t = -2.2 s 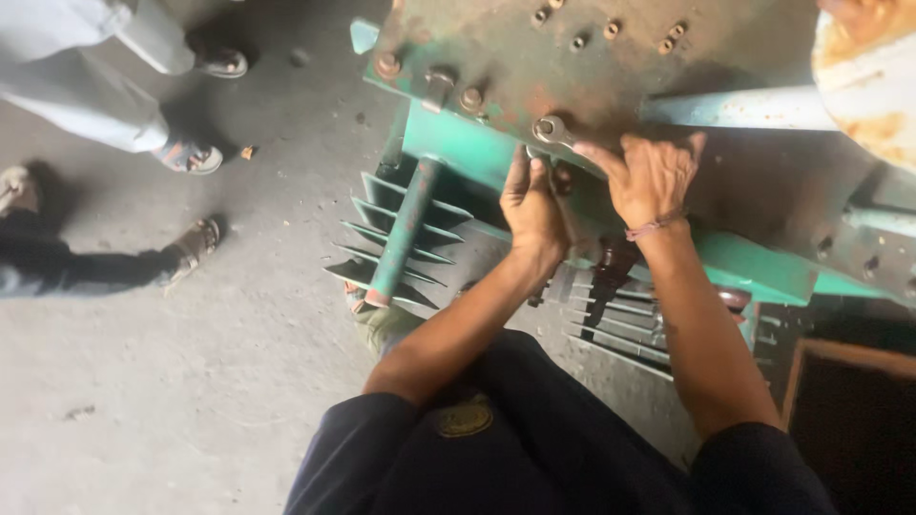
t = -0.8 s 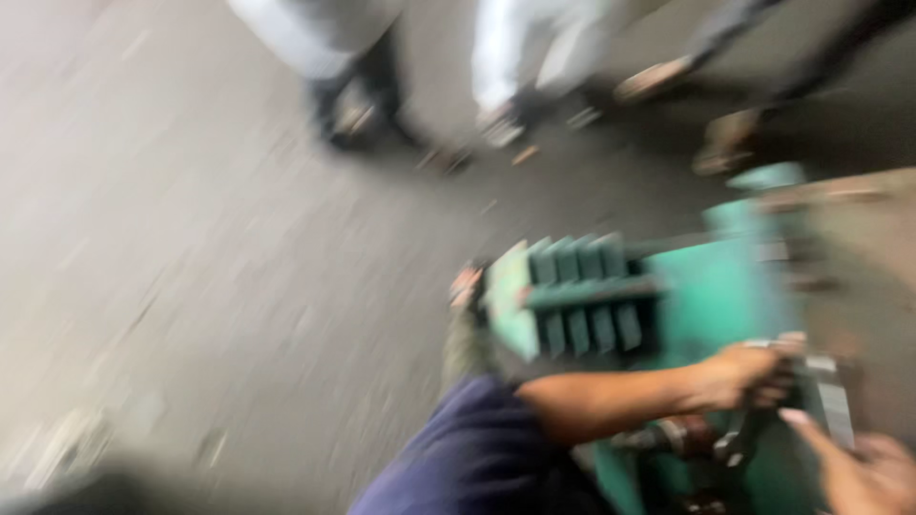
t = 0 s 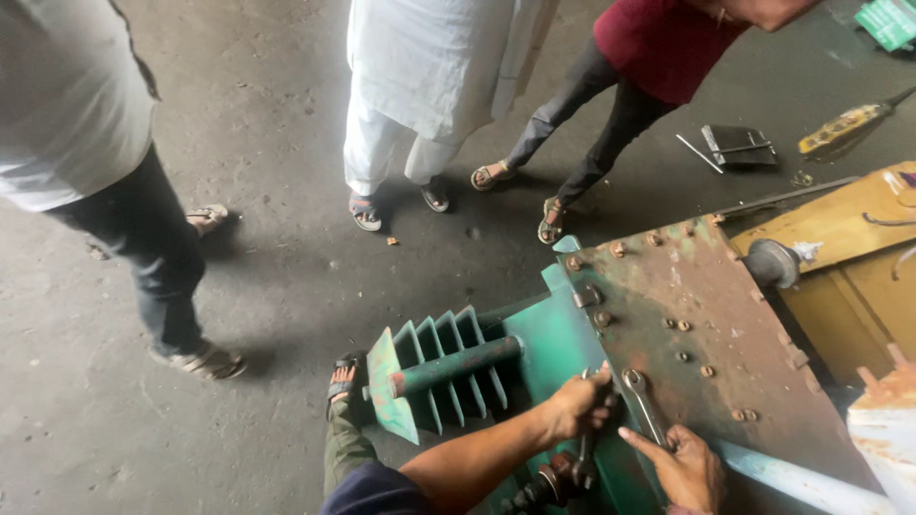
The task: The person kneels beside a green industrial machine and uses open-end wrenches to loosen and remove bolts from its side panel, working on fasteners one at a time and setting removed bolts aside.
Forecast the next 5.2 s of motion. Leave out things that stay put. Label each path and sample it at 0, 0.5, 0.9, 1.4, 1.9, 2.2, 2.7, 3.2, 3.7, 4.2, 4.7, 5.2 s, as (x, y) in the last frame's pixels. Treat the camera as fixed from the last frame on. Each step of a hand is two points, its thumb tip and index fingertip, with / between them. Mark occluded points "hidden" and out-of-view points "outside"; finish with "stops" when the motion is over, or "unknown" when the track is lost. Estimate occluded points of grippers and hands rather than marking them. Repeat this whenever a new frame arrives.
right hand: (628, 435)/(667, 462) (626, 434)/(670, 464) (624, 436)/(665, 464) (626, 437)/(661, 464) (628, 442)/(653, 461) (620, 444)/(647, 463) (620, 436)/(665, 465) (622, 437)/(668, 466) (625, 436)/(672, 466) (627, 432)/(665, 457) unknown

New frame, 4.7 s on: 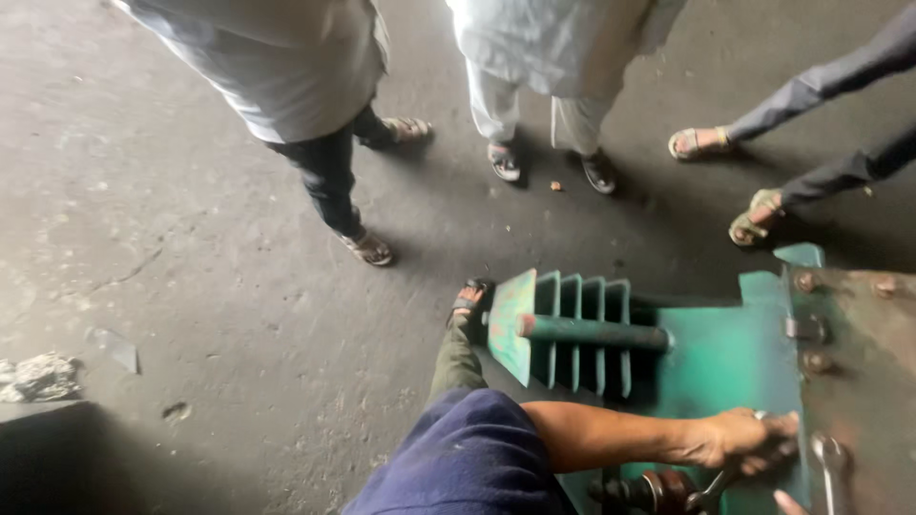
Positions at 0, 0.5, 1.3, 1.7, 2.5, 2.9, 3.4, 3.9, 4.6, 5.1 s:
steel open-end wrench: (819, 505) (814, 509) outside outside (826, 512) (826, 508) (823, 502) (826, 502) (822, 500) (808, 489)
steel open-end wrench: (730, 469) (723, 470) (711, 470) (705, 468) (710, 467) (715, 468) (703, 453) (709, 459) (709, 463) (717, 455)
left hand: (803, 418)/(791, 444) (773, 428)/(773, 446) (773, 428)/(763, 445) (775, 432)/(768, 449) (780, 422)/(769, 445) (780, 411)/(776, 430) (783, 412)/(780, 437) (782, 415)/(777, 440) (780, 413)/(781, 425) (773, 414)/(773, 426)

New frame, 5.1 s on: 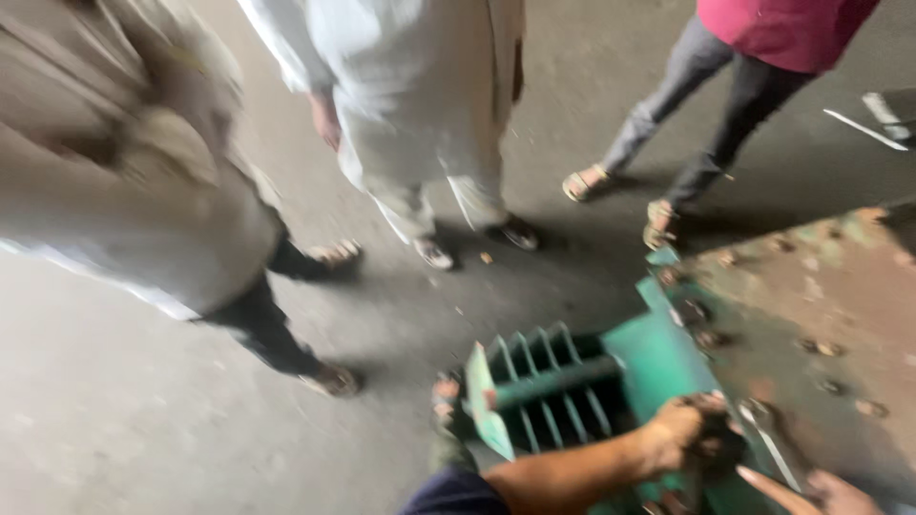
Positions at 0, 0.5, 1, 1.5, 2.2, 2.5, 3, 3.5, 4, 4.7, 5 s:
steel open-end wrench: (783, 458) (771, 461) (793, 480) outside outside outside outside outside outside outside outside
steel open-end wrench: (696, 461) (679, 487) (609, 412) (695, 365) outside outside outside outside stops
left hand: (718, 400)/(723, 412) (704, 403)/(713, 409) (685, 400)/(674, 387) (827, 396)/(814, 400) (693, 485)/(694, 474) (750, 512)/(756, 490) (751, 508)/(758, 489) outside outside outside outside
right hand: (775, 454)/(779, 467) (735, 472)/(786, 508) (760, 493)/outside outside outside outside outside outside outside outside outside

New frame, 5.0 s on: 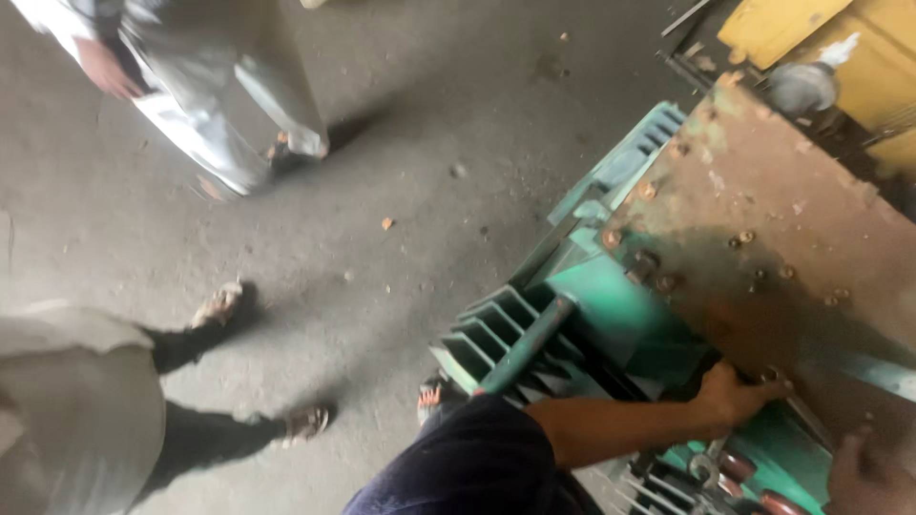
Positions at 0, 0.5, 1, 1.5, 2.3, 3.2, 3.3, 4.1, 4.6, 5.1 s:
steel open-end wrench: (810, 421) (856, 382) (780, 476) (685, 374) (754, 404) (765, 375) (762, 374) (765, 351) (754, 329) (743, 321)
steel open-end wrench: (719, 438) (705, 416) (689, 427) (689, 408) (673, 406) (702, 409) (703, 406) (651, 364) (725, 396) (698, 376)
left hand: (790, 390)/(762, 371) (762, 370)/(749, 363) (708, 381)/(718, 377) (685, 378)/(694, 366) (688, 364)/(689, 360) (700, 375)/(699, 353) (704, 373)/(700, 349) (682, 336)/(680, 327) (707, 346)/(713, 350) (684, 322)/(688, 339)
right hand: (869, 404)/(857, 408) (901, 366)/(884, 366) (775, 479)/(755, 477) (680, 366)/(661, 358) (737, 417)/(764, 442) (768, 372)/(809, 379) (772, 369)/(814, 377) (752, 361)/(794, 361) (746, 341)/(777, 341) (740, 334)/(774, 335)

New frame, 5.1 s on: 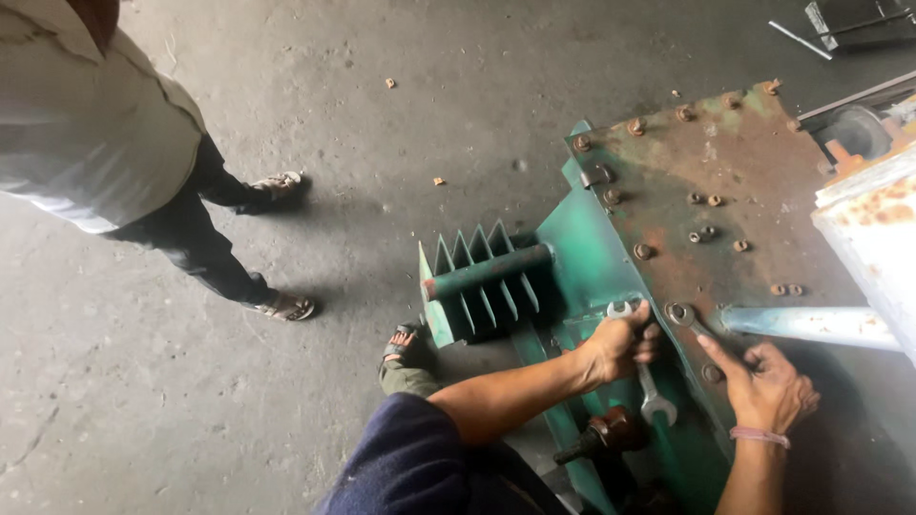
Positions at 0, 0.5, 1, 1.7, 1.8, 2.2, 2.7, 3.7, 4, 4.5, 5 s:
left hand: (648, 308)/(645, 324) (655, 306)/(656, 327) (658, 305)/(664, 325) stops

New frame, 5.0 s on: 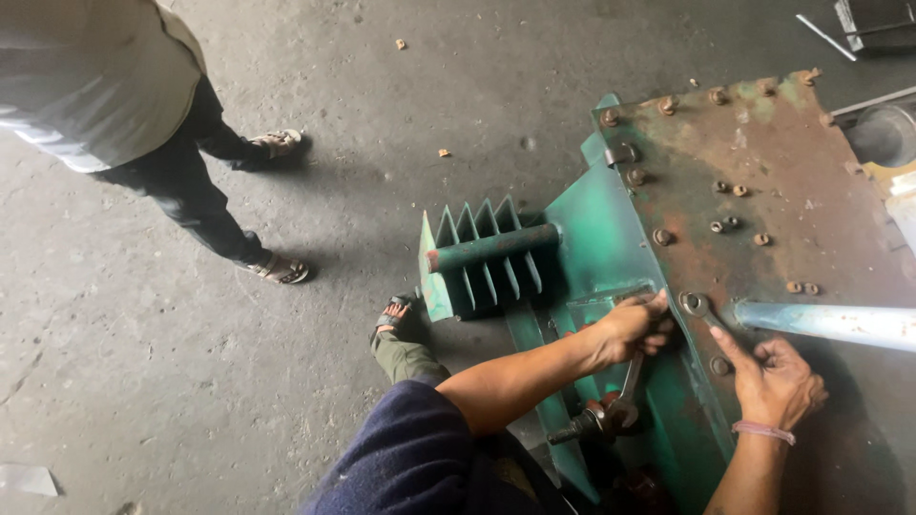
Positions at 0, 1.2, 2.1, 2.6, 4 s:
steel open-end wrench: (634, 366) (630, 357) (625, 343) stops
left hand: (665, 294)/(669, 309) (661, 286)/(671, 310) (675, 278)/(682, 305) (666, 281)/(671, 309) (670, 273)/(676, 302)
right hand: (715, 340)/(751, 364) (715, 339)/(750, 360) (716, 299)/(747, 323) (724, 317)/(754, 344) unknown

